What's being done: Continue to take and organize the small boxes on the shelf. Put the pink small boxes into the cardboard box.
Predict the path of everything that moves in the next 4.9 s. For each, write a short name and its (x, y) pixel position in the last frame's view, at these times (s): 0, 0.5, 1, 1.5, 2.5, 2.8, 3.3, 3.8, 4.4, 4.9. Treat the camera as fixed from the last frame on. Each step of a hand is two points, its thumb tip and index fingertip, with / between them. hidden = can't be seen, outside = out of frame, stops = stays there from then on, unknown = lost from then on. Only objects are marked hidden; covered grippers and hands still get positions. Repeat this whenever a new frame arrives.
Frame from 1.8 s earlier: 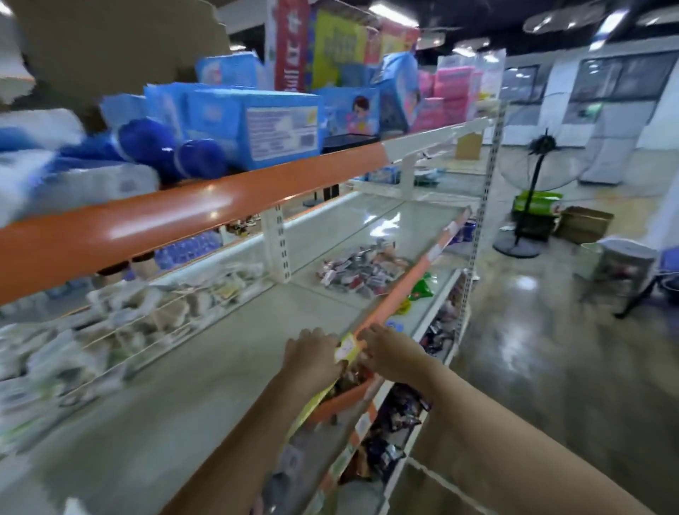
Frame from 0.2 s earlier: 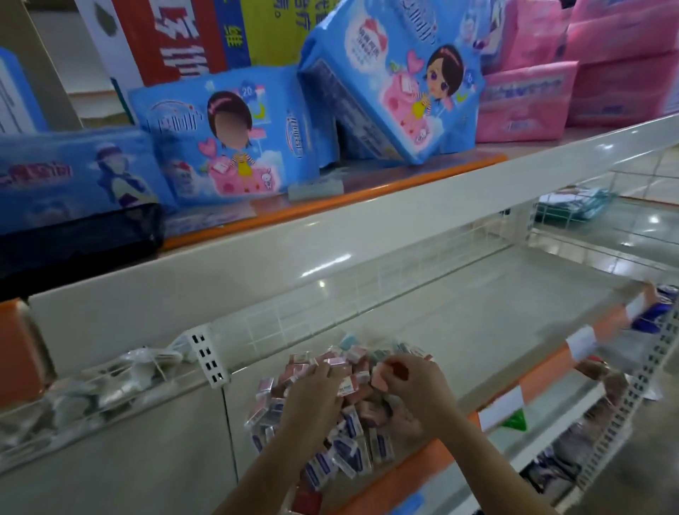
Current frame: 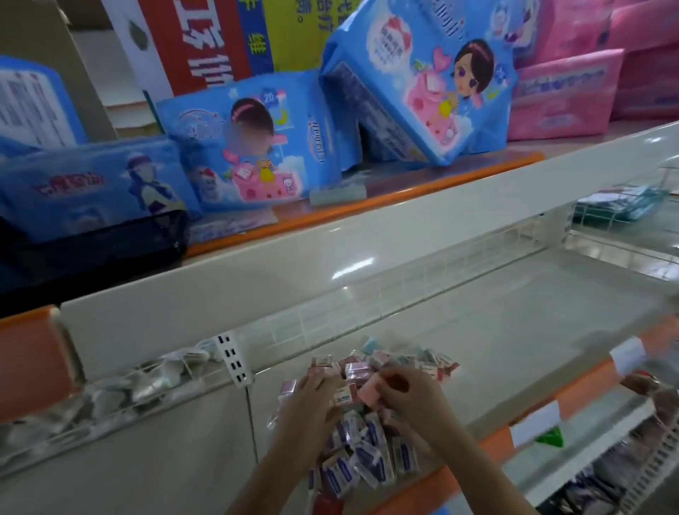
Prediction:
red and white eraser sleeve: (343, 396) (166, 471) outside outside outside outside outside outside outside outside
pink eraser: (370, 391) (211, 455) outside outside outside outside outside outside outside outside
left hand: (349, 397)/(347, 364) (160, 487)/(164, 453) outside outside outside outside outside outside outside outside
right hand: (375, 386)/(371, 383) (217, 453)/(214, 435) outside outside outside outside outside outside outside outside

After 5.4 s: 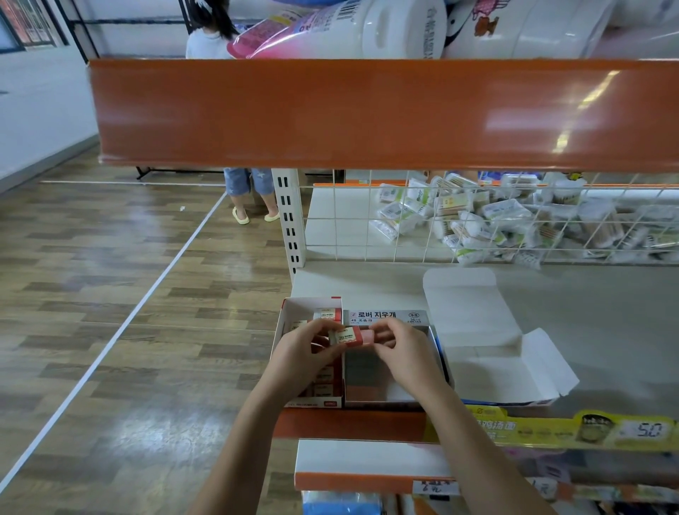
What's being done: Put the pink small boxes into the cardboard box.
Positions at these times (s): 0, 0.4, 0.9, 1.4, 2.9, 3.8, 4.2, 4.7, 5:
red and white eraser sleeve: (347, 337) (346, 336) (347, 335) (305, 312) (302, 314) hidden hidden hidden hidden
left hand: (344, 345)/(345, 326) (346, 343)/(345, 326) (346, 344)/(345, 326) (308, 319)/(307, 299) (304, 306)/(305, 302) (295, 310)/(295, 315) (360, 273)/(354, 276) (645, 327)/(631, 309) outside
right hand: (369, 340)/(368, 326) (368, 346)/(366, 329) (370, 340)/(366, 332) (355, 311)/(356, 304) (336, 307)/(342, 296) (336, 307)/(342, 297) (375, 289)/(372, 274) (650, 329)/(649, 309) outside

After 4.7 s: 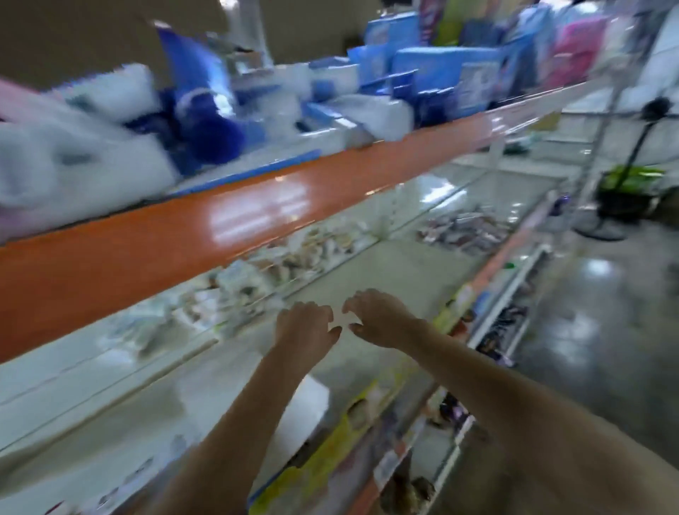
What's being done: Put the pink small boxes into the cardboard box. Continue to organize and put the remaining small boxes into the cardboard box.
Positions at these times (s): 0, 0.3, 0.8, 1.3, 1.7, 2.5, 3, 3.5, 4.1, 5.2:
small red and white eraser box: hidden hidden hidden hidden hidden (463, 209) (423, 233) (339, 377) outside outside
small red and white eraser box: hidden hidden hidden hidden hidden (482, 202) (435, 224) (360, 331) (113, 476) outside
left hand: (340, 322)/(332, 311) (445, 275)/(433, 267) (485, 230)/(475, 229) (465, 213)/(458, 207) (462, 215)/(456, 213) (463, 211)/(460, 208) (415, 237)/(423, 231) (324, 390)/(337, 373) outside outside
right hand: (346, 319)/(342, 303) (449, 272)/(443, 257) (516, 235)/(514, 234) (504, 217)/(498, 214) (483, 212)/(477, 211) (481, 206)/(478, 203) (434, 227)/(430, 223) (356, 330)/(353, 329) (125, 464)/(116, 466) outside

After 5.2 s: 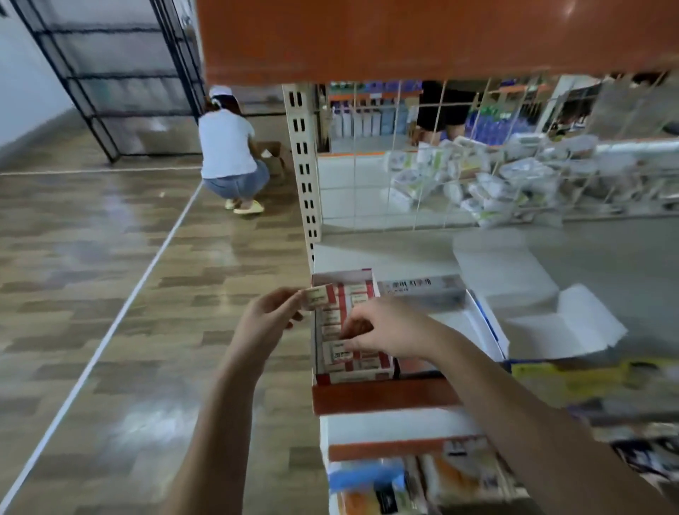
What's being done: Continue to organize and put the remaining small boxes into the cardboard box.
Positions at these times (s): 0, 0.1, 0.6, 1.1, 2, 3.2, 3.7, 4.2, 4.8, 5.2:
small red and white eraser box: (319, 296) (320, 298) (320, 317) (370, 343) (367, 350) hidden hidden hidden hidden hidden
small red and white eraser box: (339, 351) (337, 358) (331, 364) stops
left hand: (304, 292)/(315, 296) (303, 294)/(316, 297) (306, 312)/(314, 310) (369, 329)/(369, 326) (372, 340)/(375, 338) outside outside outside outside outside
right hand: (338, 344)/(335, 336) (336, 350)/(331, 344) (336, 354)/(326, 345) (391, 333)/(391, 331) (391, 332)/(386, 334) outside outside outside outside outside

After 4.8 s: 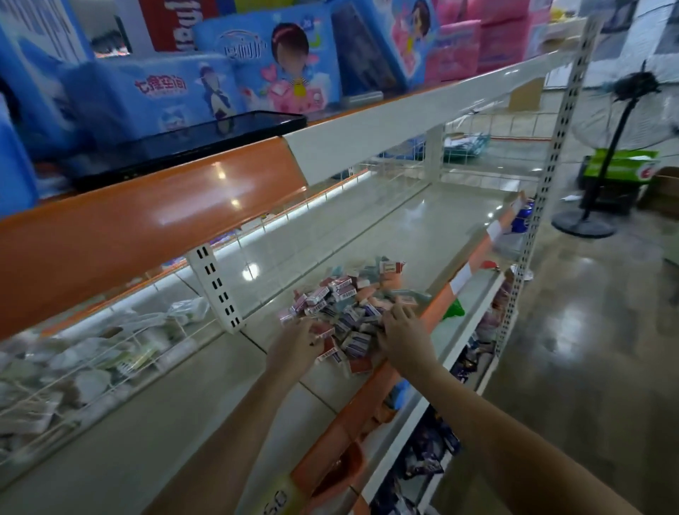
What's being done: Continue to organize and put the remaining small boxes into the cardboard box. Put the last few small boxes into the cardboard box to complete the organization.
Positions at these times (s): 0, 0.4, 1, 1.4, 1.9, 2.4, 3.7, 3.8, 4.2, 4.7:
small red and white eraser box: (320, 330) (316, 336) (284, 347) outside hidden hidden hidden hidden hidden hidden
small blue and white eraser box: hidden hidden (311, 332) (122, 471) outside hidden hidden hidden hidden hidden
left hand: (320, 338)/(323, 322) (320, 335)/(318, 323) (263, 342)/(273, 344) outside unknown
right hand: (377, 325)/(383, 313) (379, 326)/(377, 315) (319, 331)/(313, 326) (138, 457)/(124, 457) outside unknown

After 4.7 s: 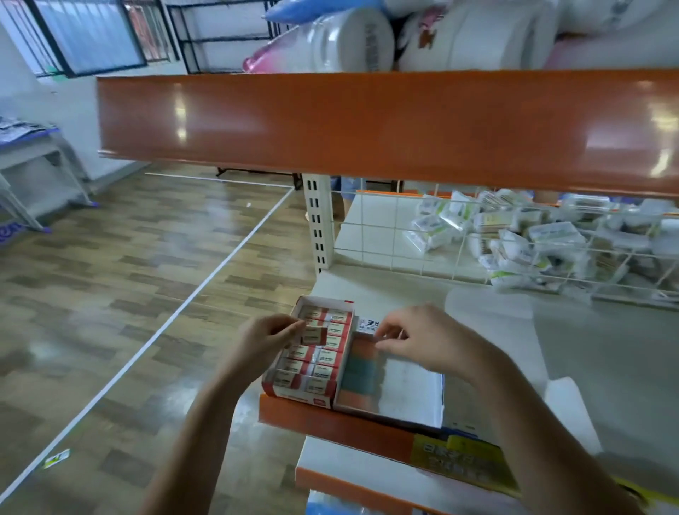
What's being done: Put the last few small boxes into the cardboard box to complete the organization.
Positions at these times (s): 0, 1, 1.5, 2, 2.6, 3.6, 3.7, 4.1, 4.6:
small red and white eraser box: (313, 336) (316, 384) hidden hidden hidden hidden hidden hidden hidden
left hand: (303, 323)/(310, 329) (328, 349)/(327, 347) (464, 305)/(460, 297) outside outside outside outside outside outside
right hand: (373, 340)/(370, 337) (337, 353)/(349, 367) (469, 315)/(474, 301) outside outside outside outside outside outside

